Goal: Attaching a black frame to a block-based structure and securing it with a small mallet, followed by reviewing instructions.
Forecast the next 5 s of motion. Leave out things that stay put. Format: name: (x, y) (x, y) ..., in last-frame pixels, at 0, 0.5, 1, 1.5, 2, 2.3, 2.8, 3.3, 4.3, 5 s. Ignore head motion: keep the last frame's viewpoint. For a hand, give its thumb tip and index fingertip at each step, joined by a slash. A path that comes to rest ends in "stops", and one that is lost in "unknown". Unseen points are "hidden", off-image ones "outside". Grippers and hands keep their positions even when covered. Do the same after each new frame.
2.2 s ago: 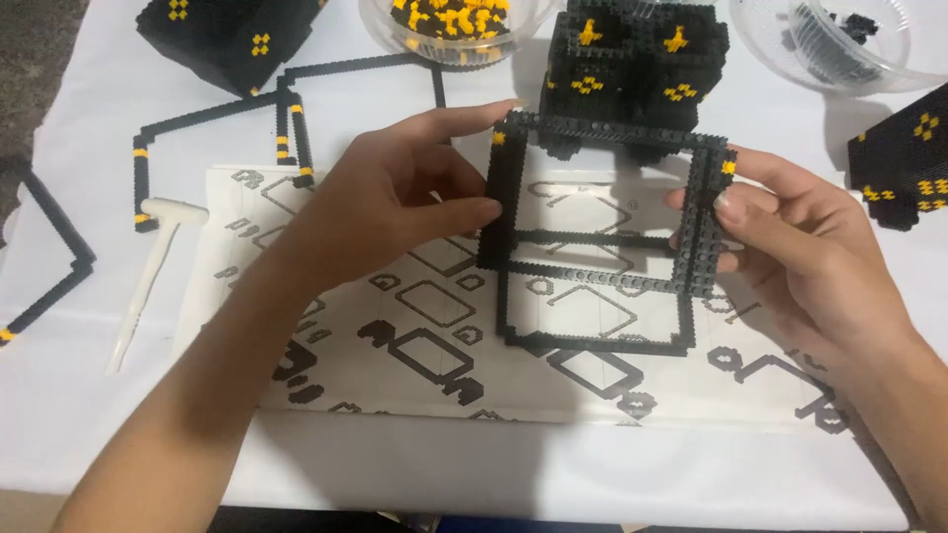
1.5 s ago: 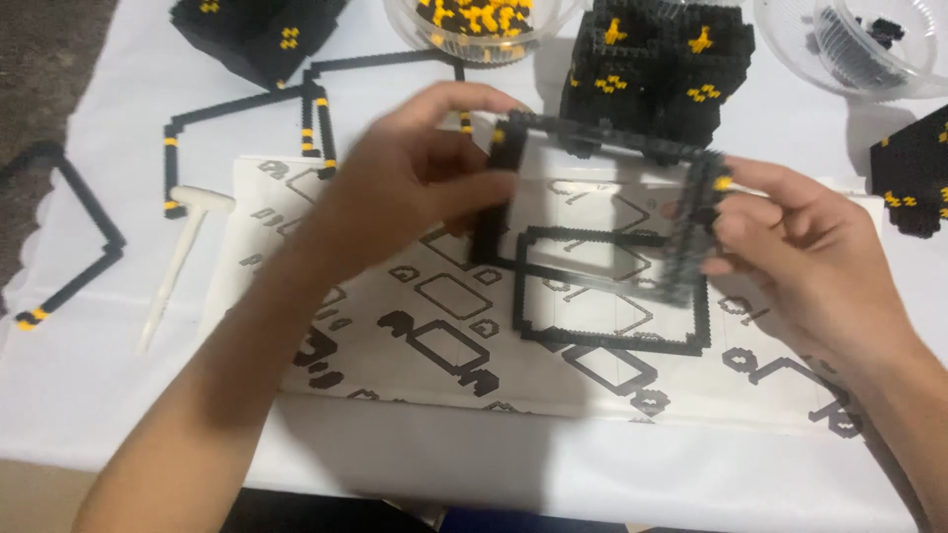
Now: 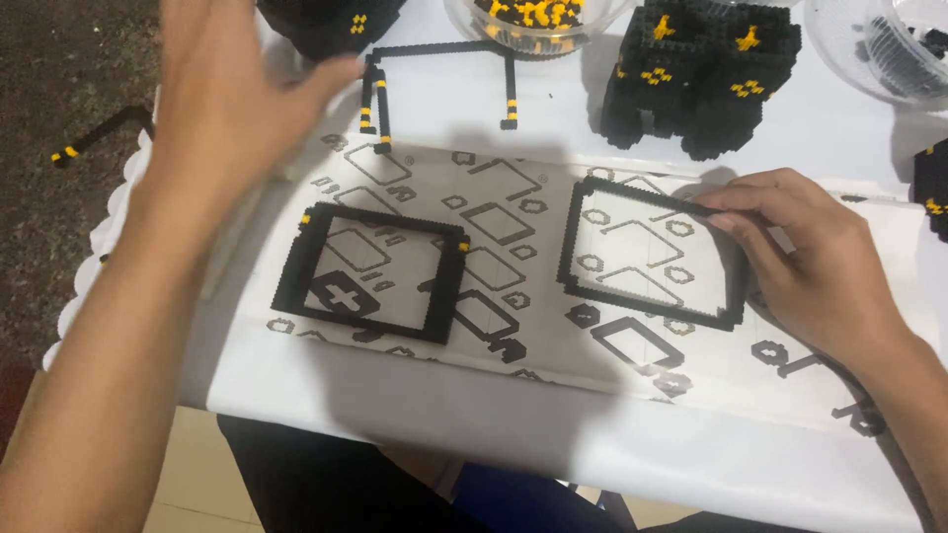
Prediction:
thin black rectangular block frame: (655, 255) (654, 248) (664, 238) (713, 203) (827, 157) (811, 163) (809, 159) (664, 212) (662, 218) (658, 223)
hollow black box-shaped block structure with yellow marks: (335, 21) (349, 13) outside outside (644, 229) stops
left hand: (350, 72)/outside (378, 34)/outside (366, 42)/outside (382, 62)/outside (582, 296)/(621, 136) (573, 319)/(595, 132) (504, 288)/(518, 212) (579, 291)/(618, 79) (571, 281)/(606, 111) (572, 287)/(600, 122)
right hand: (726, 218)/(701, 204) (721, 218)/(701, 202) (742, 206)/(718, 196) (769, 184)/(758, 170) (794, 173)/(804, 154) (786, 177)/(792, 159) (804, 163)/(808, 146) (744, 148)/(706, 146) (762, 222)/(746, 144) (741, 316)/(733, 169)

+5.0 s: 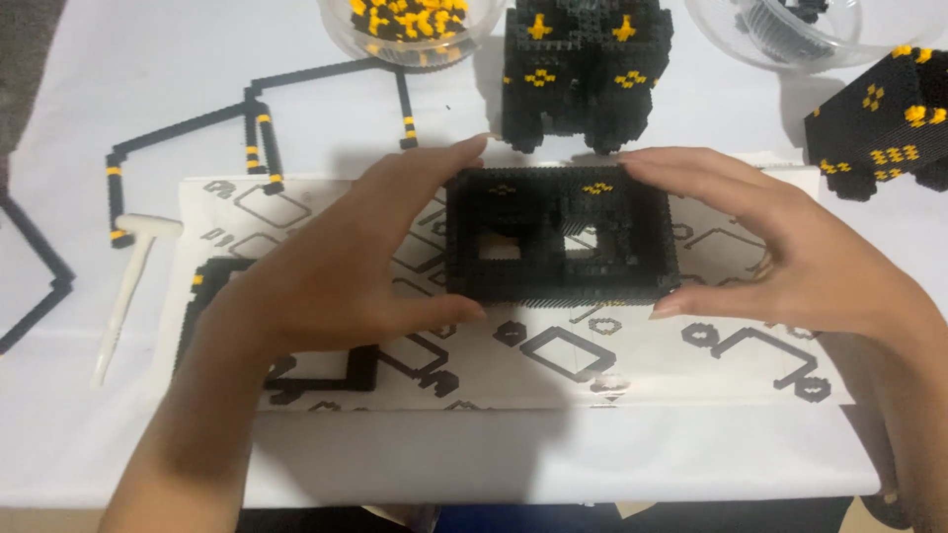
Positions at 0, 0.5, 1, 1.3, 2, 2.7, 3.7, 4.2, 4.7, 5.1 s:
small white mallet: (124, 287) (124, 287) (119, 287) (225, 270) (618, 306) (620, 291) (583, 317) (560, 317) (526, 302) (501, 310)
left hand: (483, 317)/(481, 141) (138, 265)/(128, 269) (88, 339)/(69, 308) (156, 357)/(199, 368) (540, 375)/(573, 313) (499, 383)/(570, 306) (479, 397)/(537, 326) (446, 405)/(512, 325) (439, 398)/(483, 321) (414, 406)/(456, 327)
right hand: (659, 312)/(626, 167) (648, 304)/(628, 143) (642, 310)/(636, 145) (644, 318)/(640, 145) (649, 316)/(632, 171) (640, 320)/(594, 247) (619, 326)/(602, 296) (615, 325)/(596, 296) (595, 316)/(589, 291) (598, 314)/(597, 288)

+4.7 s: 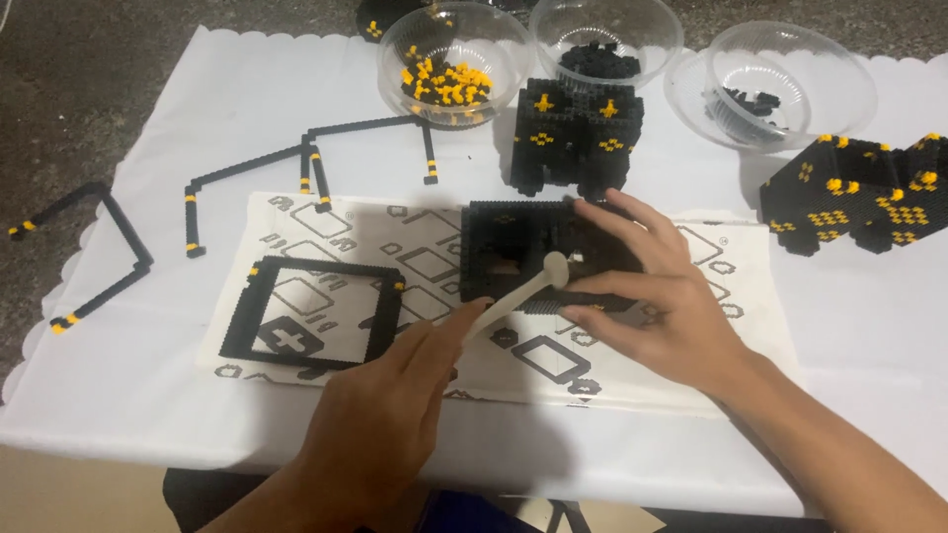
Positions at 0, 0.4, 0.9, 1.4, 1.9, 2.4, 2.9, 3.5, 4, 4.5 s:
thin black rectangular block frame: (551, 253) (551, 253) (551, 253) (549, 252) (556, 248) (571, 263) (564, 275) stops
hollow black box-shaped block structure with yellow marks: (551, 258) (551, 258) (551, 258) (549, 256) (556, 252) (571, 267) stops
small white mallet: (512, 301) (491, 305) (472, 310) (454, 303) (452, 308) (437, 281) (464, 307) (475, 311) (483, 308) (465, 293)
left hand: (436, 372)/(476, 309) (415, 377)/(455, 311) (396, 371)/(432, 316) (384, 372)/(411, 315) (383, 371)/(412, 310) (380, 335)/(412, 307) (405, 352)/(430, 323) (394, 368)/(434, 315) (391, 370)/(436, 313) (401, 355)/(423, 296)
right hand: (567, 316)/(563, 297) (569, 315)/(570, 295) (575, 313)/(572, 294) (582, 309)/(575, 290) (600, 301)/(586, 282) (635, 302)/(603, 276) (515, 365)/(526, 308) (510, 351)/(529, 319) stops

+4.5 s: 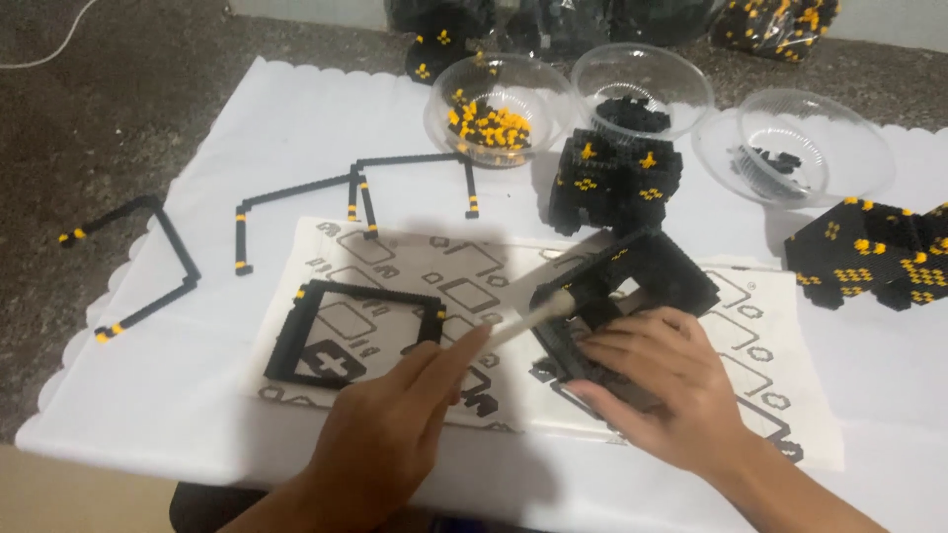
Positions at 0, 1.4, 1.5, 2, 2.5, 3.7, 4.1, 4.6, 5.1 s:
thin black rectangular block frame: (625, 312) (640, 314) (638, 312) (613, 292) (608, 285) (634, 296) (629, 301) (637, 298) (638, 294)
hollow black box-shaped block structure with yellow marks: (624, 314) (637, 313) (636, 311) (610, 293) (607, 286) (632, 299) (629, 304) (637, 301) (638, 298)
small white mallet: (518, 327) (564, 349) (561, 357) (578, 355) (583, 358) (585, 318) (583, 322) (585, 321) (554, 320)
left hand: (452, 385)/(479, 328) (498, 355)/(533, 340) (496, 356)/(534, 346) (495, 363)/(542, 354) (487, 372)/(559, 344) (504, 365)/(560, 310) (501, 370)/(561, 312) (494, 376)/(557, 312) (471, 379)/(535, 309)
right hand: (566, 386)/(581, 355) (625, 404)/(607, 381) (625, 404)/(611, 380) (658, 386)/(636, 381) (624, 399)/(616, 362) (612, 369)/(624, 320) (645, 360)/(632, 335) (635, 352)/(634, 329) (644, 343)/(641, 329)

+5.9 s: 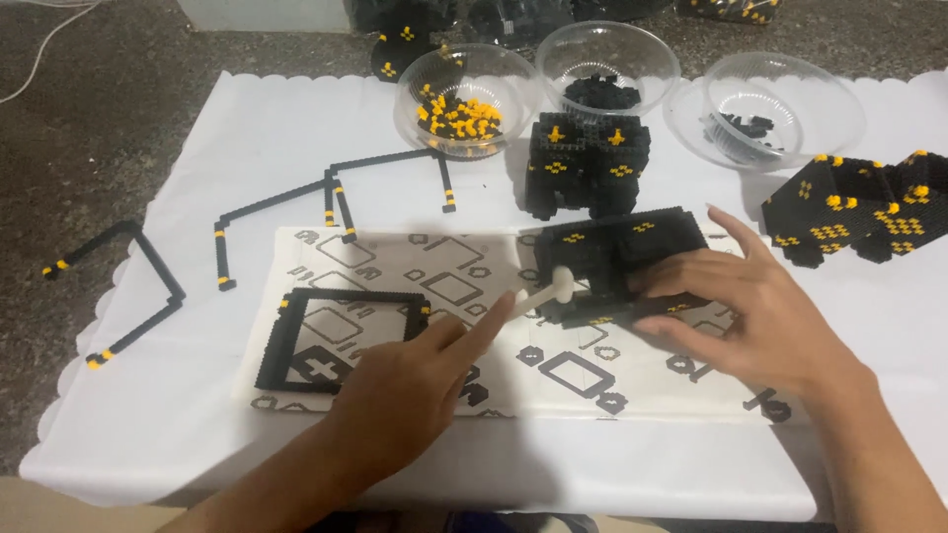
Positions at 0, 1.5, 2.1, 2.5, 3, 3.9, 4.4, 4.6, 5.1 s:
thin black rectangular block frame: (624, 264) (650, 282) (646, 285) (648, 287) (671, 288) (615, 279) (613, 278) (613, 279) (621, 277)
hollow black box-shaped block structure with yellow marks: (622, 268) (647, 284) (643, 287) (645, 289) (669, 289) (613, 282) (610, 281) (610, 281) (618, 280)
small white mallet: (527, 303) (577, 324) (547, 263) (537, 269) (531, 251) (588, 322) (579, 349) (572, 344) (555, 301)
left hand: (449, 365)/(504, 298) (487, 367)/(547, 313) (463, 330)/(520, 262) (464, 342)/(512, 270) (481, 308)/(512, 248) (505, 359)/(558, 317) (479, 395)/(550, 350) (474, 396)/(547, 346) (473, 360)/(532, 301)
right hand: (642, 330)/(642, 304) (593, 354)/(601, 314) (597, 354)/(602, 313) (596, 355)/(601, 314) (613, 391)/(621, 292) (656, 373)/(630, 357) (650, 371)/(629, 355) (654, 369)/(628, 352) (656, 372)/(629, 332)

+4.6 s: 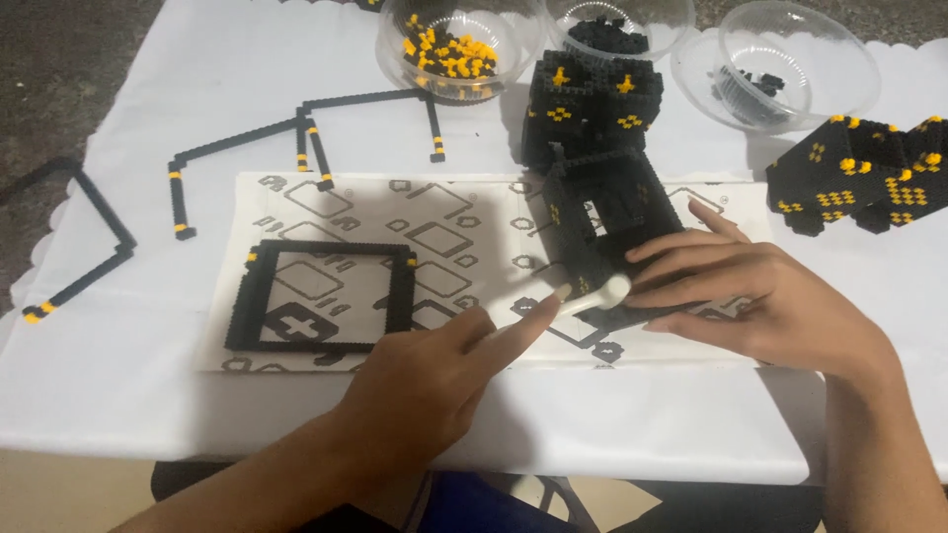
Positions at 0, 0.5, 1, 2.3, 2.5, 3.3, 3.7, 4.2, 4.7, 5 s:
thin black rectangular block frame: (618, 237) (626, 235) (626, 235) (624, 240) (626, 244) (631, 252) (632, 252) (635, 252) (641, 245) (640, 243)
hollow black box-shaped block structure with yellow marks: (615, 240) (623, 238) (623, 238) (621, 242) (622, 248) (626, 256) (626, 256) (631, 255) (636, 249) (635, 247)
small white mallet: (573, 305) (556, 259) (568, 292) (549, 217) (534, 193) (529, 224) (513, 221) (502, 204) (529, 227) (536, 228)
left hand: (464, 358)/(547, 306) (463, 320)/(531, 258) (472, 332)/(546, 285) (520, 257)/(527, 295) (500, 233)/(502, 246) (470, 262)/(507, 195) (454, 260)/(493, 194) (447, 255)/(478, 189) (454, 283)/(507, 205) (463, 271)/(509, 202)
right hand: (655, 333)/(629, 315) (657, 337)/(631, 294) (657, 334)/(631, 312) (686, 199)/(648, 194) (653, 225)/(629, 202) (655, 222)/(631, 201) (658, 223)/(639, 196) (671, 250)/(653, 212) (663, 231)/(642, 201) (673, 225)/(663, 194)

